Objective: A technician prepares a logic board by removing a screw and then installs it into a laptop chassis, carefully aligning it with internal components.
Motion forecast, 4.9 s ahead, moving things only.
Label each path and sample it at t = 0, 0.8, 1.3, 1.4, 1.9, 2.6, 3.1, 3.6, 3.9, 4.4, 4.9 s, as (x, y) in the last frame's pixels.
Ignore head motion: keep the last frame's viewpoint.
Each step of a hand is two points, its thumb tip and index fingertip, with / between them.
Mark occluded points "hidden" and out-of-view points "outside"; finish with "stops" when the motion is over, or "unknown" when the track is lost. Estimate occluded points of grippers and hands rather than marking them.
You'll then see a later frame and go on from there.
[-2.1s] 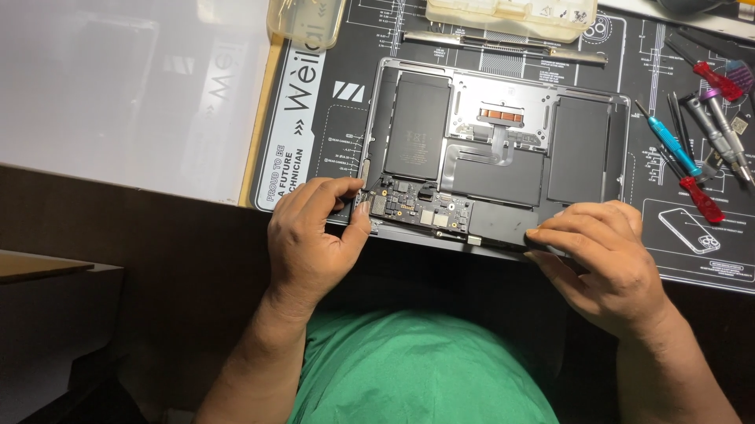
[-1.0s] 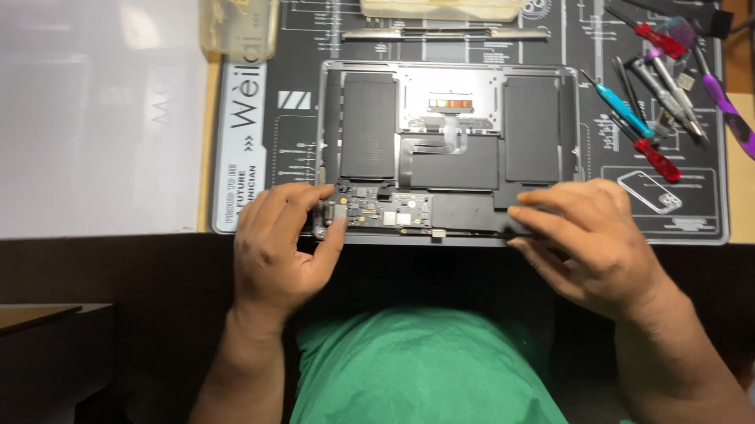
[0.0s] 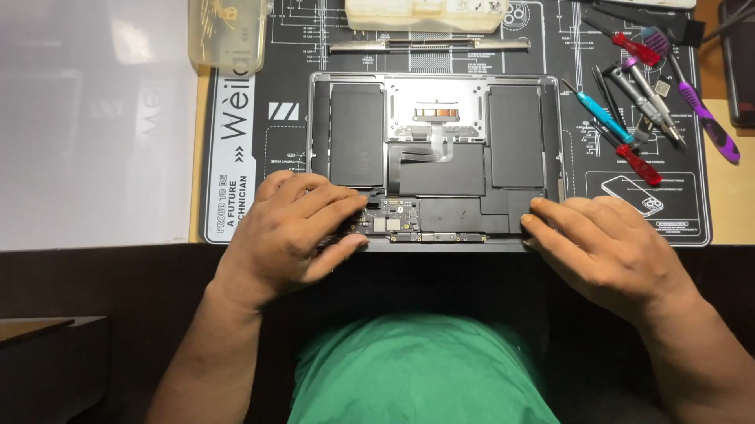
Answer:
left hand: (363, 230)/(363, 201) (352, 236)/(351, 197) (355, 231)/(350, 196) (356, 231)/(349, 198) (356, 231)/(345, 203) stops
right hand: (535, 231)/(530, 222) (405, 190)/(351, 175) (420, 207)/(395, 177) (466, 214)/(436, 184) (546, 246)/(548, 205) (547, 232)/(540, 226) (549, 227)/(542, 223) (545, 232)/(543, 226) (544, 231)/(539, 223) (513, 207)/(510, 195) (517, 202)/(499, 200)

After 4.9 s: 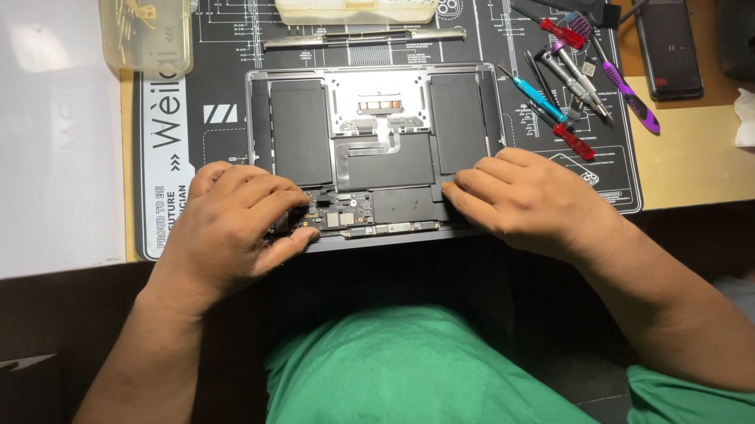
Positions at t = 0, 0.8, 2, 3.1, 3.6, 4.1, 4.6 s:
left hand: (314, 230)/(301, 204) (317, 234)/(307, 200) (317, 229)/(307, 187) (231, 206)/(214, 187) (255, 194)/(241, 177) (275, 202)/(258, 182) (269, 196)/(258, 182)
right hand: (466, 185)/(449, 185) (470, 209)/(470, 207) (487, 207)/(488, 214) (528, 201)/(528, 186) (495, 197)/(515, 170) (483, 220)/(504, 173) (482, 223)/(502, 174)

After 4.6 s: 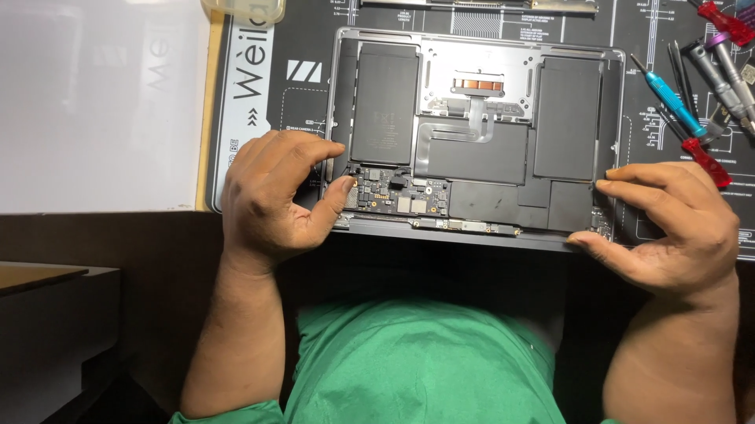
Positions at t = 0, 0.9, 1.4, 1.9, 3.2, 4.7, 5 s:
left hand: (347, 173)/(338, 155) (314, 181)/(307, 169) (377, 218)/(370, 148) (394, 218)/(401, 159) (397, 209)/(395, 169) (393, 214)/(387, 181) (394, 212)/(387, 181)
right hand: (566, 238)/(606, 187) (575, 237)/(605, 182) (571, 236)/(607, 185) (605, 234)/(630, 206) (618, 241)/(620, 226) (620, 242)/(612, 226) (619, 247)/(609, 222)

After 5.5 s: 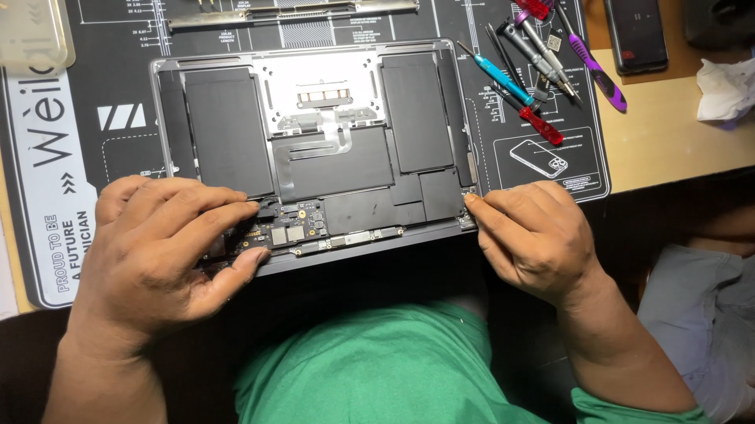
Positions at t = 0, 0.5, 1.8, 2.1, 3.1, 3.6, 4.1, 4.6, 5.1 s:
left hand: (263, 243)/(246, 213) (266, 247)/(246, 208) (265, 254)/(247, 211) (263, 254)/(244, 212) (255, 253)/(237, 229) (255, 253)/(235, 232) (217, 262)/(52, 193) (110, 280)/(120, 265) (183, 255)/(150, 236)
right hand: (481, 217)/(467, 198) (474, 213)/(465, 202) (445, 215)/(459, 182) (443, 219)/(444, 194) (425, 221)/(401, 216) (429, 208)/(416, 208) (446, 222)/(441, 199) (441, 215)/(435, 197) (431, 223)/(425, 206)

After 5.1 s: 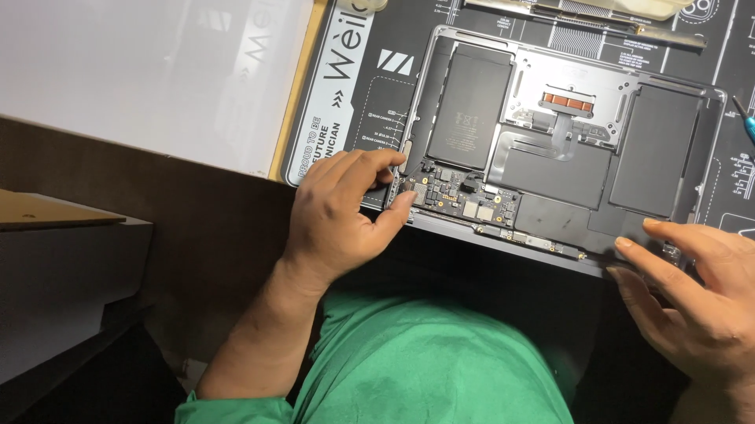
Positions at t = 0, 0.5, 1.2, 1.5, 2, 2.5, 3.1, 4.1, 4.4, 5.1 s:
narrow display connector strip: (530, 241) (530, 241) (547, 242) (546, 242) (547, 241) (544, 240) (538, 242) (539, 243) (539, 248) (550, 243)
left hand: (408, 190)/(402, 165) (425, 213)/(436, 206) (520, 240)/(520, 226) (522, 237)/(518, 229) (515, 224)/(508, 218) (502, 200)/(491, 230) (519, 235)/(508, 223) (514, 232)/(502, 221) (515, 220)/(499, 234) (519, 234)/(516, 219)
right hand: (618, 262)/(625, 243) (630, 247)/(621, 241) (582, 274)/(594, 252) (586, 271)/(594, 255) (609, 256)/(611, 248) (603, 242)/(589, 243) (587, 252)/(576, 251) (591, 256)/(577, 254) (586, 258)/(577, 258) (609, 262)/(612, 253)

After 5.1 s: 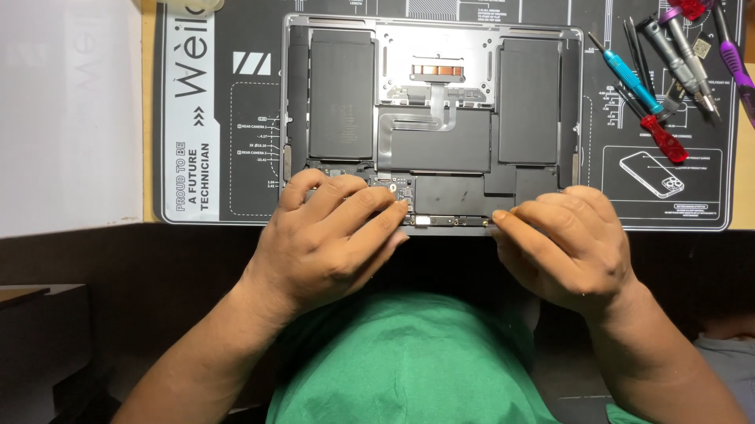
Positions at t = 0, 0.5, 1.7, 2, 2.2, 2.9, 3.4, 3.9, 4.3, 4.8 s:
left hand: (403, 223)/(399, 208) (405, 221)/(398, 205) (432, 227)/(432, 200) (438, 226)/(440, 197) (446, 226)/(440, 198) stops
right hand: (500, 226)/(501, 217) (482, 207)/(479, 217) (498, 241)/(492, 233) (608, 225)/(607, 215) (586, 234)/(596, 213) (547, 240)/(573, 209) (550, 239)/(581, 214) (550, 238)/(570, 215) (559, 233)/(572, 215) (554, 235)/(579, 216)

